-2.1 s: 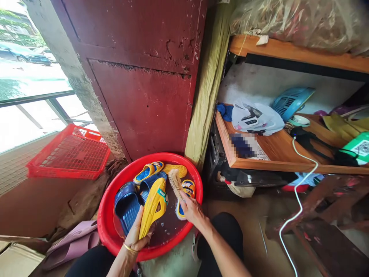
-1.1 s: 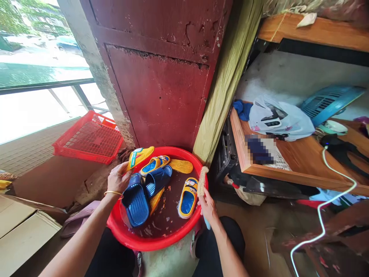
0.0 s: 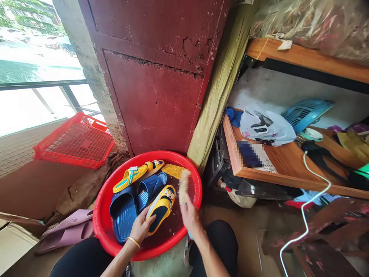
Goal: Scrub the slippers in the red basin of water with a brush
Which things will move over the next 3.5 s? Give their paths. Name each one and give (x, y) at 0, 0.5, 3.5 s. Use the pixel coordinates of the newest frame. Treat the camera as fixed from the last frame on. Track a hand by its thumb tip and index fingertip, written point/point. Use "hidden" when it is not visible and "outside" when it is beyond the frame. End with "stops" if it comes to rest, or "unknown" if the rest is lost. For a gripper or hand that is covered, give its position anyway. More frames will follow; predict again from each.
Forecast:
scrub brush with blue handle: (184, 195) (160, 198) (177, 185)
yellow slipper with blue insole and white rim: (161, 209) (146, 205) (147, 215)
left hand: (157, 214)/(157, 206) (146, 215)/(146, 204) (149, 215)/(147, 203)
right hand: (182, 204)/(182, 194) (170, 215)/(164, 202) (182, 199)/(178, 190)

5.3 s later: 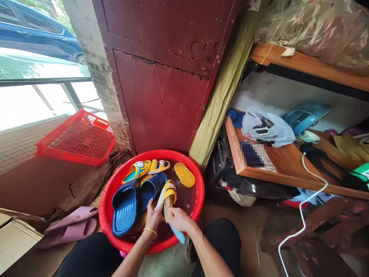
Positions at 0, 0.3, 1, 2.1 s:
scrub brush with blue handle: hidden (172, 217) hidden (165, 212)
left hand: (162, 203)/(153, 199) (162, 202)/(155, 199) (160, 206)/(157, 198) (161, 202)/(167, 203)

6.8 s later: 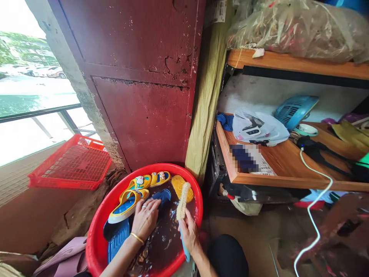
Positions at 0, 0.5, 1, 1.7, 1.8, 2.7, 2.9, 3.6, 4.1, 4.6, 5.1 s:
scrub brush with blue handle: (183, 212) (186, 207) (188, 203) (174, 216) (169, 217) (152, 229) (170, 213) (164, 219) (158, 241) (169, 222) (177, 220)
yellow slipper with teal insole: (181, 187) (180, 186) (180, 185) (151, 225) (150, 227) (160, 226) (158, 228) (159, 226) (168, 227) (165, 235) (161, 223)

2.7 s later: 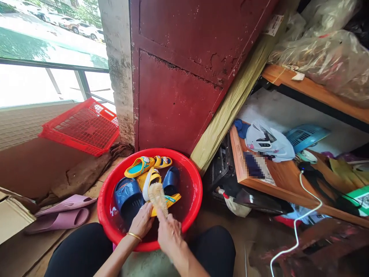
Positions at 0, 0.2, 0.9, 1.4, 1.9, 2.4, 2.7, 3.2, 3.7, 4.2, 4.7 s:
scrub brush with blue handle: (160, 205) (177, 196) (170, 199) (163, 216) (174, 203) (181, 203) (178, 208) (169, 218) (165, 220) (166, 218) (162, 209)
yellow slipper with teal insole: (165, 204) (162, 206) (164, 205) (173, 206) (171, 212) (170, 201) (165, 200) (164, 206) (162, 215) (150, 212) hidden
left hand: (151, 217)/(155, 208) (152, 217)/(155, 208) (153, 216)/(156, 208) (165, 219)/(165, 221) (164, 225)/(164, 226) (155, 211)/(161, 210) (145, 209)/(153, 209) (153, 204)/(154, 205) (157, 210)/(156, 212) (150, 203)/(147, 209) unknown
right hand: (169, 221)/(163, 207) (174, 212)/(170, 200) (171, 219)/(167, 205) (172, 228)/(168, 215) (178, 220)/(173, 207) (174, 212)/(183, 198) unknown

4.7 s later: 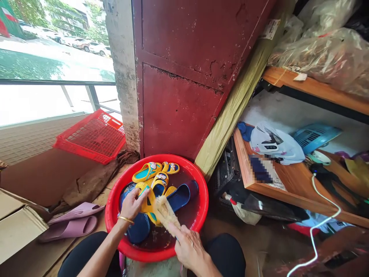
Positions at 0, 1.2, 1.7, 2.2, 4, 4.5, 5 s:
scrub brush with blue handle: (167, 216) (173, 198) (177, 196) (178, 201) (176, 202) (177, 204) (178, 207)
yellow slipper with teal insole: hidden (164, 216) (166, 217) (165, 214) (164, 213) (166, 213) (168, 209)
right hand: (179, 244)/(169, 225) (179, 209)/(174, 201) (179, 211)/(175, 203) (174, 214)/(180, 200) (170, 214)/(178, 201) unknown

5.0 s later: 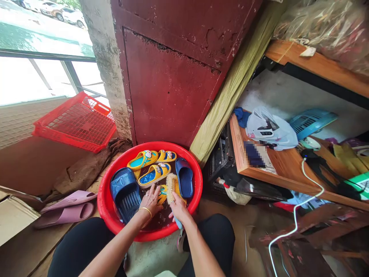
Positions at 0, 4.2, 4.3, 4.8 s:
scrub brush with blue handle: (172, 192) (152, 196) (175, 183) (188, 190)
yellow slipper with teal insole: (162, 194) (148, 176) stops
smooth yellow slipper: hidden (153, 205) (155, 205) (163, 195)
left hand: (160, 208)/(160, 189) (145, 190)/(152, 192) (149, 190)/(154, 192) (165, 205)/(166, 194)
right hand: (171, 204)/(173, 192) (162, 214)/(156, 200) (176, 200)/(173, 189) (181, 191)/(188, 185)

